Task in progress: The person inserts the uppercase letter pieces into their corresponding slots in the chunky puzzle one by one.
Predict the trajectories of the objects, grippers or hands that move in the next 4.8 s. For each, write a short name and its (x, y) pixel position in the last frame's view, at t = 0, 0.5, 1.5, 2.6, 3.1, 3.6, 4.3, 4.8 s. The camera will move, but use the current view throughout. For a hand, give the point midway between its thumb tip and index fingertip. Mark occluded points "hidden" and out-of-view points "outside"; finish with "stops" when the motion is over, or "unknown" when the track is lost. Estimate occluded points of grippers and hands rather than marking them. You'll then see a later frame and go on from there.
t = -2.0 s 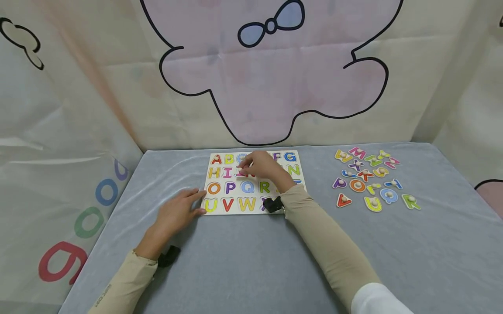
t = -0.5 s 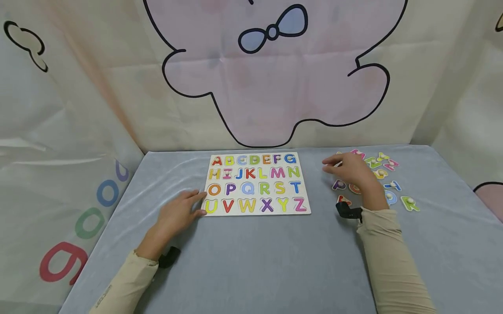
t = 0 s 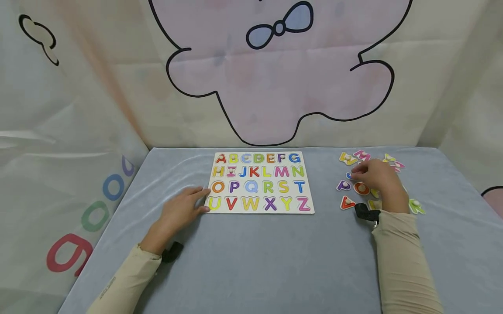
blue letter J piece: (350, 176) (342, 174) (329, 181) (254, 174) (243, 173) stops
right hand: (356, 176) (348, 176) (334, 179) (256, 171) (246, 172) (253, 171) (330, 168) (373, 174)

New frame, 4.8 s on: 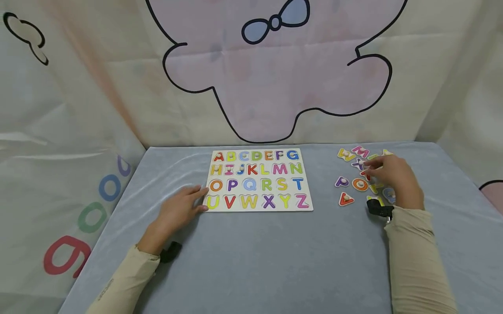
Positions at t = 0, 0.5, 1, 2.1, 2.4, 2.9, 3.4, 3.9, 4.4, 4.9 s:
red letter K piece: (366, 174) (365, 172) (345, 170) (320, 177) (320, 176) (320, 176) (305, 173) (267, 169) (251, 169) (251, 170)
right hand: (371, 170) (370, 170) (349, 168) (325, 177) (324, 177) (324, 177) (309, 172) (270, 168) (252, 169) (253, 169)

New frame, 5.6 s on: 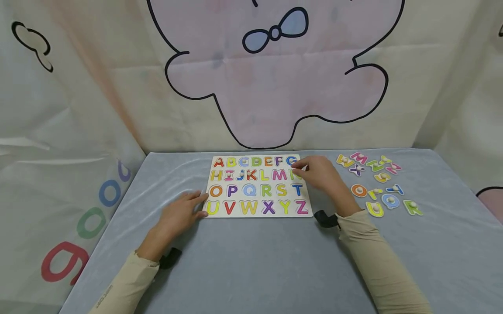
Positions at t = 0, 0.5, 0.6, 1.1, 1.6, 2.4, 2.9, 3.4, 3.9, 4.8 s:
yellow-green letter L piece: (375, 193) (375, 193) (375, 193) (374, 193) (373, 192) (330, 190) (326, 193) (323, 191) (323, 190) (276, 176)
right hand: (296, 170) (347, 162) (357, 164) (381, 192) (379, 191) (336, 190) (332, 193) (327, 191) (326, 192) (279, 177)

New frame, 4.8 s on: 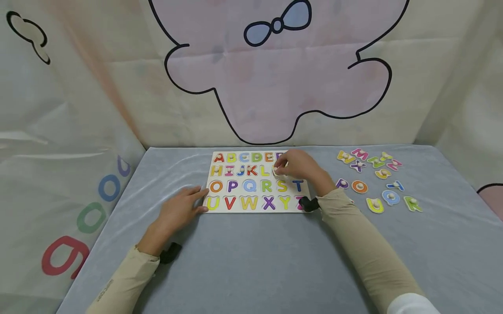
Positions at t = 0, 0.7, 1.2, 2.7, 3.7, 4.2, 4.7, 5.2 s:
yellow-green letter L piece: (277, 172) (270, 170) (263, 170) stops
pink letter M piece: (360, 154) (360, 154) (360, 154) hidden (357, 152) (329, 168) (321, 177) (321, 176)
right hand: (280, 172) (273, 171) (265, 172) (343, 155) (368, 153) (336, 169) (327, 177) (327, 176)

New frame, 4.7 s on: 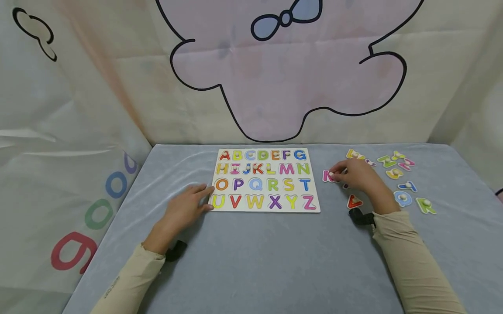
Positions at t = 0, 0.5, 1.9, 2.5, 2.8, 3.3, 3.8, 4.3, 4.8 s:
pink letter M piece: (329, 176) (329, 175) (287, 169) stops
right hand: (335, 176) (335, 176) (292, 167) (289, 168) (289, 168) (302, 159) (360, 146) (394, 159) (388, 158)

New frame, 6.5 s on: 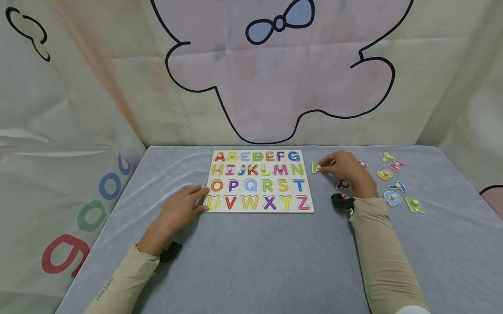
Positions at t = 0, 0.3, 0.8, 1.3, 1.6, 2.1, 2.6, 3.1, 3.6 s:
green letter N piece: (317, 167) (316, 167) (312, 167) (297, 170) stops
right hand: (323, 169) (322, 168) (316, 167) (303, 170) (301, 171) (304, 167) (353, 178) (365, 189) (362, 185)

